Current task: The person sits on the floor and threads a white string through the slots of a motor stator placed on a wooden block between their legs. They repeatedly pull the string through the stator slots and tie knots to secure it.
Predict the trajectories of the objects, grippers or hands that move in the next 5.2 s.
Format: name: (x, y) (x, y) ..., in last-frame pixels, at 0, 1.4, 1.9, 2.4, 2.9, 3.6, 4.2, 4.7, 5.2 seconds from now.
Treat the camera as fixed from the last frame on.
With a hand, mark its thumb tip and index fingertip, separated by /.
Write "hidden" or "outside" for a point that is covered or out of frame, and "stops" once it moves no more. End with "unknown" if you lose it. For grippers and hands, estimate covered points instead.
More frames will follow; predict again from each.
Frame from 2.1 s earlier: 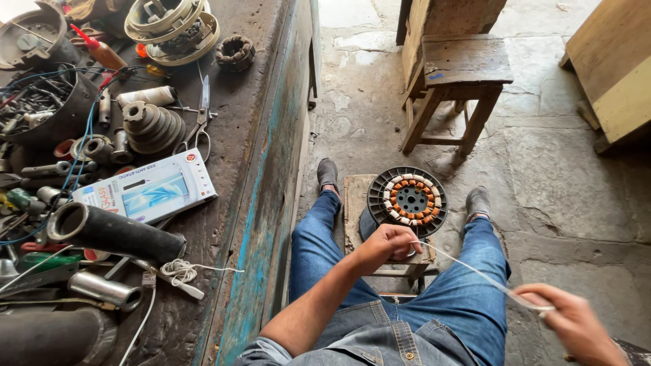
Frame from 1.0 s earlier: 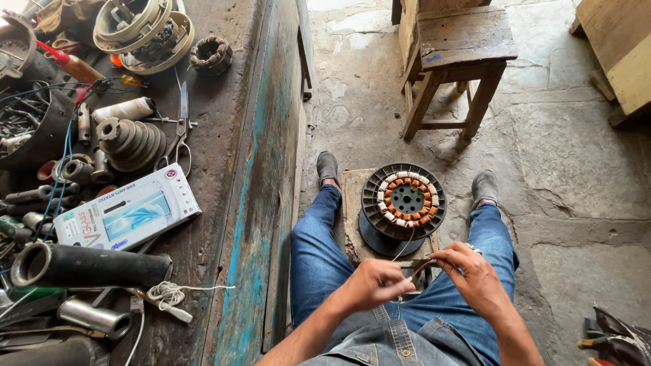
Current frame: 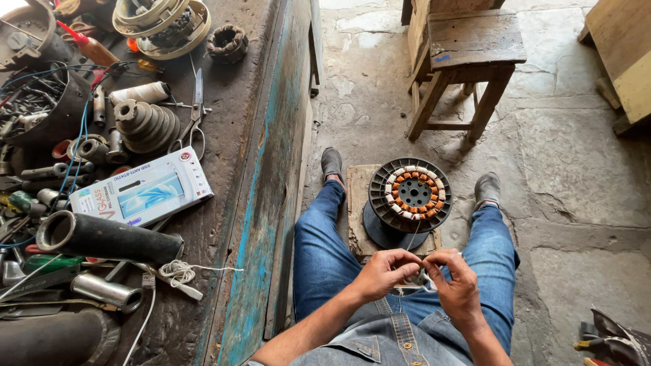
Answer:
white lacing string: (421, 267) (447, 270) (490, 236) (471, 231) (463, 230) (426, 209) (419, 205) (438, 254) (461, 269)
left hand: (414, 267)/(419, 266) (416, 256)/(418, 251) (340, 232)/(321, 214) (347, 237)/(332, 222) (347, 237)/(334, 225) (346, 240)/(335, 230) (345, 240)/(335, 231) (346, 240)/(337, 232) (383, 246)/(377, 235)
right hand: (426, 264)/(430, 259) (456, 243)/(451, 238) (494, 215)/(493, 210) (460, 203)/(457, 197) (449, 204)/(446, 197) (429, 209)/(436, 195) (424, 228)/(424, 222) (441, 308)/(439, 301) (477, 336)/(475, 337)

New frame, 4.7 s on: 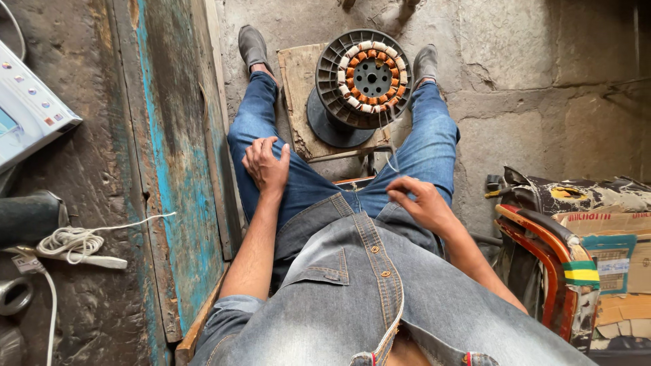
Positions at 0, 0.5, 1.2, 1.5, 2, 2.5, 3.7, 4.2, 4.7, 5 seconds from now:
white lacing string: (389, 144) (406, 155) (412, 173) (417, 177) (417, 177) (419, 173) (385, 156) (386, 164) (410, 156) (409, 153)
left hand: (288, 142)/(276, 134) (332, 144)/(324, 133) (388, 107)/(392, 99) (379, 109)/(380, 97) (380, 116)/(381, 113) (389, 120)/(395, 108) (377, 121)/(380, 114) (379, 119)/(378, 114) (376, 115)/(378, 108) (381, 117)/(377, 113)
right hand: (391, 195)/(389, 189) (419, 211)/(416, 212) (448, 224)/(444, 229) (455, 217)/(451, 223) (454, 212)/(451, 218) (449, 179)/(453, 174) (384, 170)/(377, 162) (384, 176)/(381, 172) (437, 181)/(427, 181) (451, 186)/(443, 194)

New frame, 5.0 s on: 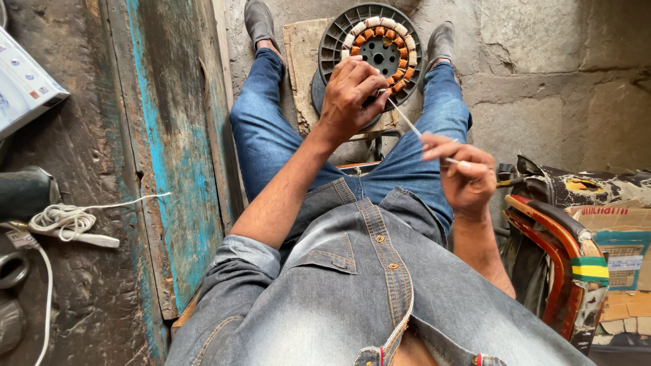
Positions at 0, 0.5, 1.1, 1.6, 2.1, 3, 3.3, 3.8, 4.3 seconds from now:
white lacing string: (416, 131) (390, 132) (382, 127) (380, 120) (383, 117) (385, 156) (358, 144) (366, 146) (366, 144)
left hand: (388, 93)/(384, 87) (383, 94)/(379, 88) (377, 93)/(379, 87) (380, 92)/(380, 84) (387, 89)/(383, 84) (379, 195)/(372, 177) (378, 186)/(372, 167) (372, 180)/(365, 167) (368, 176)/(362, 163)
right hand: (459, 167)/(450, 175) (415, 139)/(417, 152) (398, 129)/(400, 140) (388, 125)/(389, 139) (391, 122)/(390, 136) (383, 171)/(389, 169) (362, 162)/(367, 159) stops

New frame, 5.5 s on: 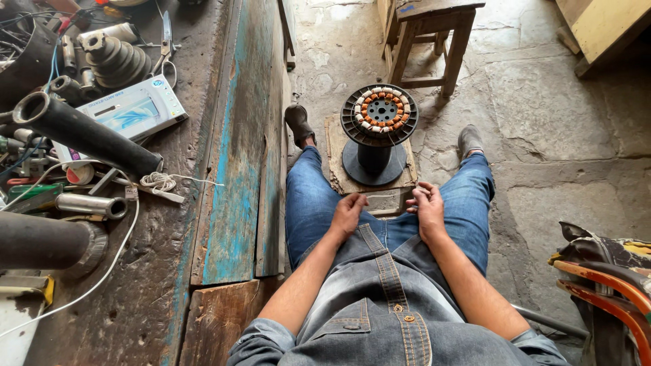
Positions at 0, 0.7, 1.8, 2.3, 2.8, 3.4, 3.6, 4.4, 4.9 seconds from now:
white lacing string: (411, 183) (392, 205) (400, 195) (407, 185) (392, 207) (402, 191) (399, 192) (404, 194) (408, 195)
left hand: (369, 189)/(371, 199) (386, 214)/(378, 206) (382, 215)/(381, 212) (378, 206)/(378, 203) (382, 211)/(383, 208) (376, 207)/(376, 202) (377, 208)/(377, 204) (376, 200)/(378, 198) (380, 200)/(384, 201)
right hand: (414, 185)/(414, 180) (380, 204)/(378, 204) (392, 192)/(384, 200) (404, 197)/(402, 187) (386, 211)/(387, 204) (395, 195)/(395, 195) (397, 194)/(397, 195) (395, 193)/(393, 188) (391, 200)/(388, 191)

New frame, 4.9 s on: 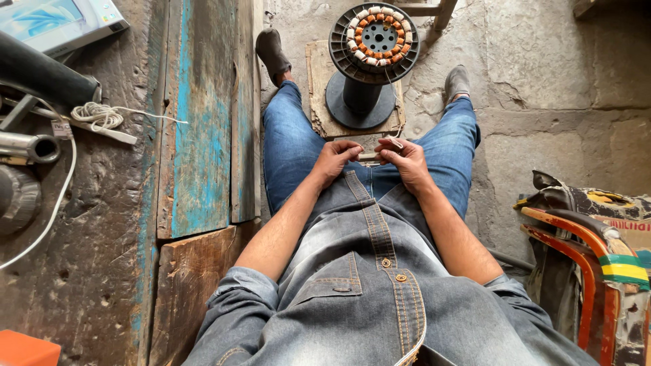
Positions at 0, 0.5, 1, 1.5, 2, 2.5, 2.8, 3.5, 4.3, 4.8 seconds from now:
white lacing string: (397, 140) (388, 147) (389, 129) (394, 141) (439, 95) (412, 71) (414, 65) (393, 55) (389, 58) (386, 60)
left hand: (366, 144)/(370, 145) (375, 148)/(377, 150) (371, 128)/(369, 120) (380, 80)/(381, 66) (385, 67)/(378, 67) (380, 78)/(380, 66) (381, 75)/(380, 67) (382, 76)/(382, 69) (381, 84)/(383, 70) (383, 78)/(384, 61)
right hand: (379, 145)/(376, 135) (379, 143)/(374, 136) (383, 141)/(381, 140) (397, 150)/(395, 144) (481, 89)/(486, 87) (402, 56)/(405, 50) (402, 53)/(403, 49) (386, 57)/(385, 53) (385, 64)/(386, 59) (386, 67)/(384, 58)

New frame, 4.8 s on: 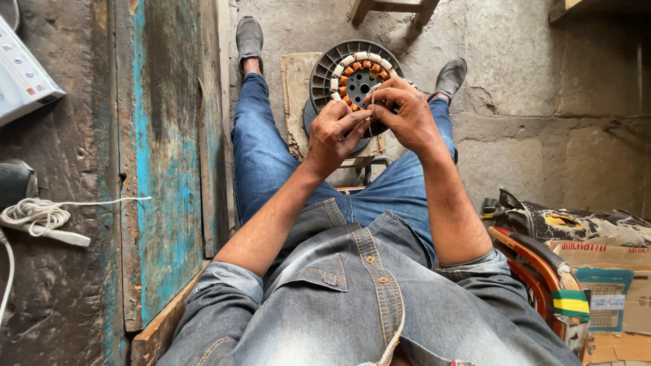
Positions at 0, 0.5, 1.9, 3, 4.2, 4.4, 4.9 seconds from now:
white lacing string: (371, 105) (373, 93) (381, 119) (389, 173) (372, 180) stops
left hand: (368, 125)/(370, 109) (367, 123)/(371, 109) (365, 129)/(371, 114) (373, 140)/(384, 139) (371, 168)/(377, 168) (368, 167)/(374, 167) (369, 169)/(373, 172)
right hand: (371, 109)/(369, 99) (370, 108)/(377, 93) (413, 156)/(410, 156) (391, 190)/(387, 188) (379, 123)/(385, 118) (379, 127)/(384, 121) (379, 121)/(384, 113)

